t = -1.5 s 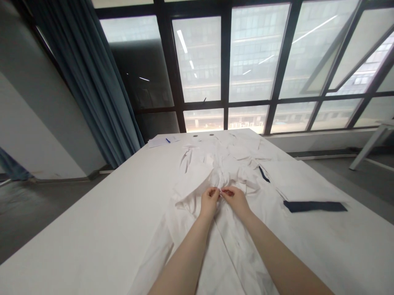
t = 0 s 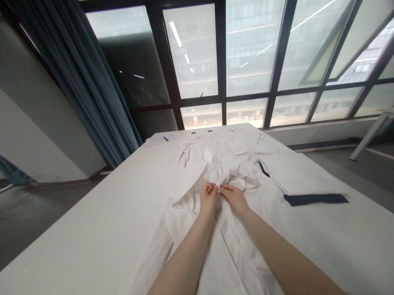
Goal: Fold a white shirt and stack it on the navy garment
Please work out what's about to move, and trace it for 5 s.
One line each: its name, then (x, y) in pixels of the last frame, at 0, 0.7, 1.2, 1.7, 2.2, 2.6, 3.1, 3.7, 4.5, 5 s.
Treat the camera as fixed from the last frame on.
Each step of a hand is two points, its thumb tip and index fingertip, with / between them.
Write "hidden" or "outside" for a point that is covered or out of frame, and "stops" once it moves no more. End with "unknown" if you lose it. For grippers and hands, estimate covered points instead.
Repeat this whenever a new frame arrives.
white button-up shirt: (224, 222) (226, 224) (223, 227) (215, 217) (216, 210) (221, 214) (222, 218) stops
left hand: (218, 187)/(212, 191) (218, 188)/(211, 190) (211, 180)/(210, 173) (190, 165)/(191, 166) (209, 177)/(211, 177) (212, 182)/(212, 183) (217, 183)/(216, 183) stops
right hand: (219, 189)/(220, 189) (221, 189)/(220, 191) (225, 182)/(226, 184) (218, 159)/(219, 159) (217, 174)/(218, 173) (225, 175)/(223, 174) (222, 182)/(219, 180) stops

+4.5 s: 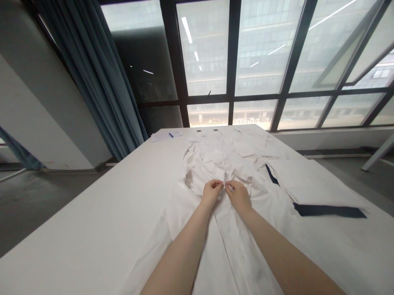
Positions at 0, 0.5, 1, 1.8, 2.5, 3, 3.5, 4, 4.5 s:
left hand: (224, 185)/(224, 184) (224, 184)/(224, 184) (225, 184)/(224, 185) (224, 184)/(223, 186) (223, 186)/(223, 187) (223, 185)/(219, 187) (225, 184)/(224, 185) (225, 185)/(226, 187) (212, 177)/(214, 178)

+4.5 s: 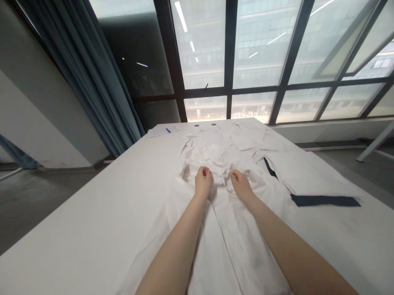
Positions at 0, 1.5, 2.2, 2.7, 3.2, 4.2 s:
white button-up shirt: (224, 214) (225, 228) (224, 229) (220, 228) (224, 225) (226, 226)
left hand: (210, 172)/(212, 172) (217, 193)/(220, 193) (215, 192)/(217, 192) (219, 192)/(219, 192) (221, 192)/(222, 192) (221, 192)/(222, 194)
right hand: (229, 175)/(230, 179) (233, 185)/(239, 186) (246, 175)/(244, 174) (224, 190)/(222, 192) stops

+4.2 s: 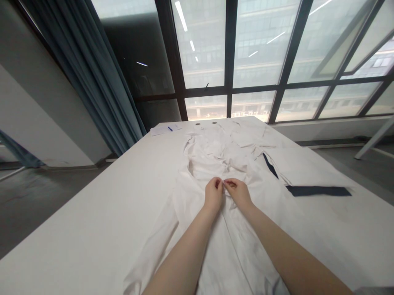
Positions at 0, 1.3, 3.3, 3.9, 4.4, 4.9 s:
white button-up shirt: (228, 213) (228, 214) (219, 196) (223, 195) (222, 198) (222, 199)
left hand: (222, 183)/(224, 185) (221, 181)/(219, 180) (206, 184)/(208, 186) (211, 189)/(214, 189) (216, 186)/(219, 187) (218, 185)/(219, 185)

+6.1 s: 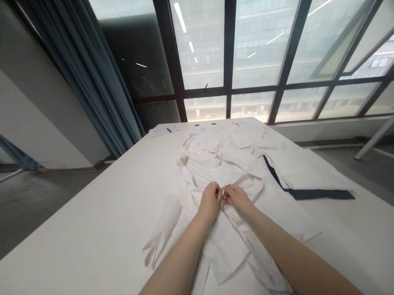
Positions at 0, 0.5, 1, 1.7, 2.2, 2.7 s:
left hand: (220, 191)/(221, 193) (214, 224)/(220, 223) (134, 200)/(146, 201) (219, 214)/(220, 217) (224, 210)/(224, 211) (226, 212)/(227, 215)
right hand: (224, 188)/(225, 193) (230, 210)/(235, 211) (239, 213)/(240, 216) (234, 212)/(236, 217) (228, 209)/(228, 211) (229, 209)/(228, 212)

